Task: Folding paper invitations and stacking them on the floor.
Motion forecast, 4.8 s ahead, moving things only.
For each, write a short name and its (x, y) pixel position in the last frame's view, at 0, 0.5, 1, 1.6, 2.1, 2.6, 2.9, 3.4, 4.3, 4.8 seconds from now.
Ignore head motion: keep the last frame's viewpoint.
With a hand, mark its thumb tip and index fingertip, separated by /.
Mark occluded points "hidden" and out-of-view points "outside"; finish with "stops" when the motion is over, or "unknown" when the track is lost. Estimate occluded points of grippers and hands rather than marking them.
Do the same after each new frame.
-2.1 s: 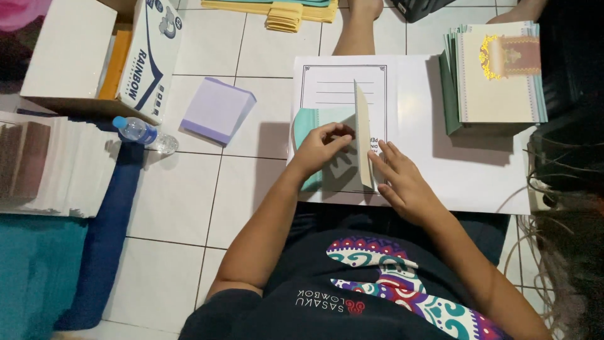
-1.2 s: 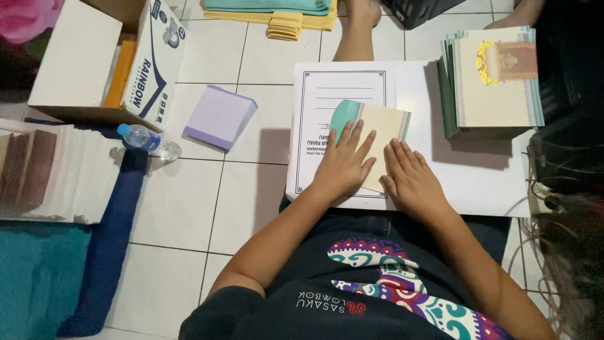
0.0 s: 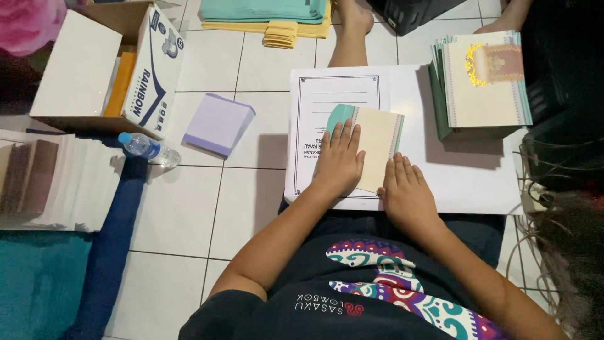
cream and teal invitation card: (371, 148) (374, 147) (363, 153) (374, 116) (370, 135) (370, 142) (366, 149) stops
left hand: (363, 152)/(357, 128) (356, 150)/(357, 127) (367, 163)/(354, 137) (343, 135)/(342, 130) (330, 141)/(336, 132) (353, 152)/(340, 125) (380, 167)/(368, 138) (381, 165)/(368, 138) (382, 172)/(375, 142) (379, 167)/(372, 139)
right hand: (383, 184)/(391, 160) (405, 142)/(426, 129) (388, 149)/(386, 154) (413, 141)/(480, 117) (400, 147)/(416, 135) (392, 153)/(388, 150) (394, 155)/(394, 143) (387, 158)/(391, 132) (380, 151)/(382, 126) (378, 141)/(380, 117)

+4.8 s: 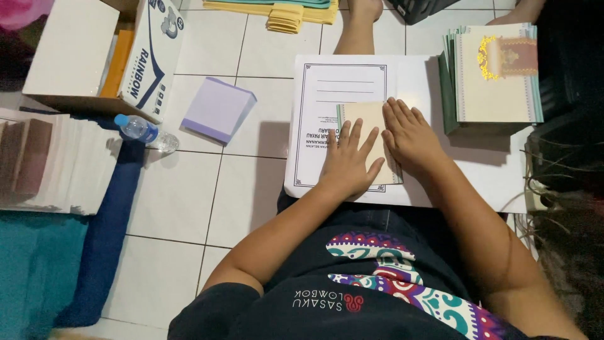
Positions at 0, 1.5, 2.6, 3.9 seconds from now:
cream and teal invitation card: (369, 144) (369, 144) (470, 138) (499, 86)
left hand: (384, 160)/(376, 131) (361, 197)/(380, 165) (420, 140)/(420, 139) (458, 85)/(423, 50)
right hand: (383, 133)/(386, 108) (406, 177)/(389, 151) (488, 144)/(503, 126) (512, 112)/(528, 89)

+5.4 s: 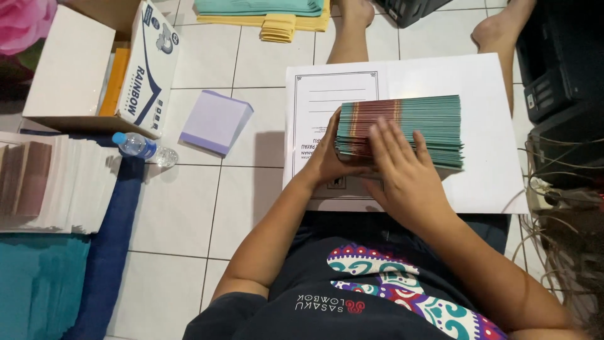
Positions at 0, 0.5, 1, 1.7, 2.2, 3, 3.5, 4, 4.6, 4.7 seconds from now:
stack of folded invitations: (400, 135) (400, 134) (398, 139) (400, 141) (398, 140) (397, 144) stops
left hand: (374, 169)/(346, 101) (372, 170)/(350, 104) (370, 171)/(353, 103) (368, 171)/(352, 105) (370, 171)/(361, 111) (376, 163)/(351, 110) (378, 169)/(352, 114) (374, 171)/(360, 123) (372, 161)/(354, 138) (372, 160)/(357, 137)
right hand: (368, 180)/(370, 129) (394, 184)/(398, 118) (422, 181)/(443, 134) (342, 176)/(349, 119) (405, 164)/(409, 113) (410, 171)/(439, 120) (422, 191)/(498, 128) (437, 188)/(476, 109) (433, 172)/(444, 133) (403, 173)/(414, 136)

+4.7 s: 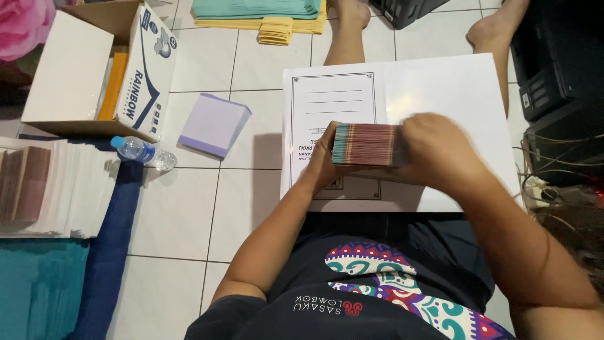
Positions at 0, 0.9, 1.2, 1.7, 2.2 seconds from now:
stack of folded invitations: (392, 147) (418, 129) (420, 137) (424, 141) (425, 142)
left hand: (369, 161)/(353, 138) (396, 157)/(380, 112) (396, 159)/(381, 127) (412, 165)/(385, 114) (415, 164)/(386, 125)
right hand: (400, 173)/(409, 136) (424, 159)/(436, 130) (437, 165)/(434, 140) (414, 173)/(419, 171) (429, 162)/(417, 160)

